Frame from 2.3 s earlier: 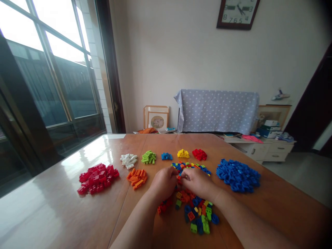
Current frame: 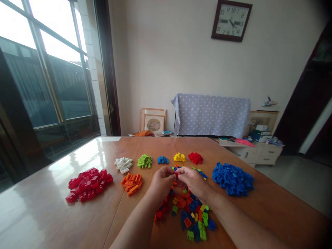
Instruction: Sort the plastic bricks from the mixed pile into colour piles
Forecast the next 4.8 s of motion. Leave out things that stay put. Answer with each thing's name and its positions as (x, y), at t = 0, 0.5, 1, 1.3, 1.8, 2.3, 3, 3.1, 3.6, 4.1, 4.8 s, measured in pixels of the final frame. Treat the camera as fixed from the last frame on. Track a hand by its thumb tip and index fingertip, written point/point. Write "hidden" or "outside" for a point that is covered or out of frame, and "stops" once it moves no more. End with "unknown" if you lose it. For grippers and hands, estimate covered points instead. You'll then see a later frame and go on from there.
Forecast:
small red brick: (176, 175) (189, 161) (196, 157) (195, 156) hidden hidden hidden hidden hidden hidden hidden
left hand: (179, 176)/(176, 175) (176, 173)/(173, 173) (173, 171)/(172, 173) (172, 172)/(172, 174) (173, 172)/(173, 174) (172, 171)/(172, 173) (168, 168)/(168, 170) (167, 168)/(167, 169) (168, 167)/(167, 168) (169, 169)/(169, 170) (170, 170)/(170, 172)
right hand: (178, 175)/(176, 176) (190, 161)/(190, 163) (199, 158)/(198, 159) (196, 157)/(196, 158) (200, 163)/(202, 164) (199, 162)/(199, 162) (194, 167)/(192, 168) (193, 171)/(190, 171) (188, 174)/(184, 174) (189, 178)/(187, 180) (186, 178)/(187, 180)

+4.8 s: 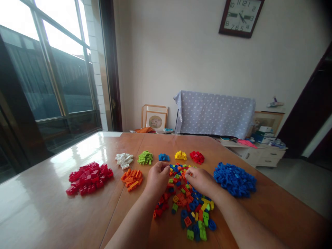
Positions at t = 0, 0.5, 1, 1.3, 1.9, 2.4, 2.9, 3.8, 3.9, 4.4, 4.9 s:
left hand: (171, 168)/(170, 169) (172, 171)/(172, 173) (166, 166)/(165, 166) (164, 165)/(163, 165) (163, 166)/(164, 165) (162, 170)/(163, 168) (170, 174)/(171, 174) (171, 181)/(171, 179) (170, 186)/(172, 184) (176, 182)/(176, 182) (174, 181)/(174, 180)
right hand: (187, 176)/(188, 179) (188, 175)/(190, 180) (187, 207)/(184, 200) (188, 192)/(184, 193) (189, 193)/(187, 190) (190, 185)/(190, 188) (190, 185)/(190, 188) (198, 183)/(197, 185) (198, 182)/(196, 184) stops

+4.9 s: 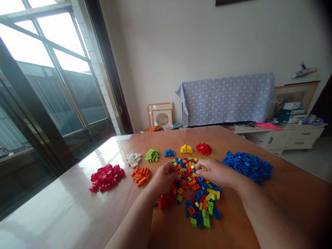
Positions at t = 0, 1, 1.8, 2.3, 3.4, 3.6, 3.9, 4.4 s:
left hand: (177, 175)/(177, 174) (191, 198)/(194, 199) (189, 196)/(191, 198) (188, 197)/(190, 197) (200, 200)/(193, 194) (198, 196)/(191, 195) (184, 184)/(187, 179) (185, 176)/(184, 168)
right hand: (199, 173)/(199, 174) (206, 185)/(204, 186) (205, 199)/(208, 201) (207, 195)/(203, 195) (201, 194)/(198, 192) (202, 188)/(199, 188) (191, 169)/(193, 172) (193, 160)/(193, 162)

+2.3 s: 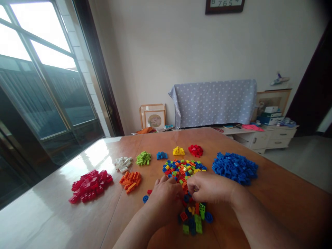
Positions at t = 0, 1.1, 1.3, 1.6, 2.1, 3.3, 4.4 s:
small red brick: hidden hidden hidden (182, 170) (183, 164) (198, 155) (187, 150)
left hand: (180, 202)/(183, 202) (192, 205)/(186, 199) (191, 201)/(183, 200) (176, 189)/(179, 183) (177, 180)/(176, 171) (164, 170)/(166, 164) (169, 170)/(169, 163)
right hand: (199, 198)/(195, 198) (194, 198)/(190, 196) (194, 192)/(191, 191) (183, 172)/(185, 175) (185, 163)/(185, 165) (202, 146)/(202, 147) (188, 150)/(188, 152)

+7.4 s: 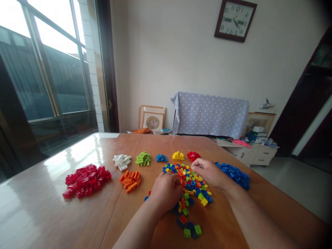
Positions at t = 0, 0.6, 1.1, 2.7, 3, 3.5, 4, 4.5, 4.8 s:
left hand: (177, 186)/(179, 189) (184, 201)/(182, 200) (182, 201)/(182, 202) unknown
right hand: (193, 169)/(193, 171) (197, 173)/(197, 177) (197, 173)/(197, 176) (195, 174)/(190, 174) (196, 173)/(192, 173) (195, 174)/(191, 174) (196, 172)/(192, 172) (191, 190)/(182, 182) (198, 191)/(194, 191)

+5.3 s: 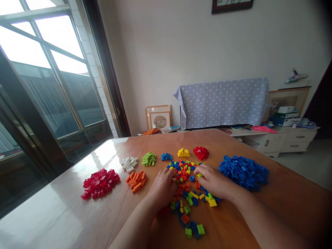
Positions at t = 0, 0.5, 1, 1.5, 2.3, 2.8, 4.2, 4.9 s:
small red brick: hidden hidden hidden hidden (189, 177) (201, 155) hidden hidden
small red brick: hidden hidden hidden hidden hidden hidden (179, 175) (197, 155)
left hand: (173, 185)/(177, 181) (179, 187)/(185, 188) (177, 184)/(183, 182) (172, 179)/(176, 179) (166, 172)/(169, 171) stops
right hand: (201, 179)/(195, 177) (195, 180)/(191, 181) (191, 179)/(187, 178) (195, 177)/(192, 178) (193, 185)/(191, 181) (201, 156)/(202, 158) (180, 176)/(187, 177) (198, 156)/(199, 157)

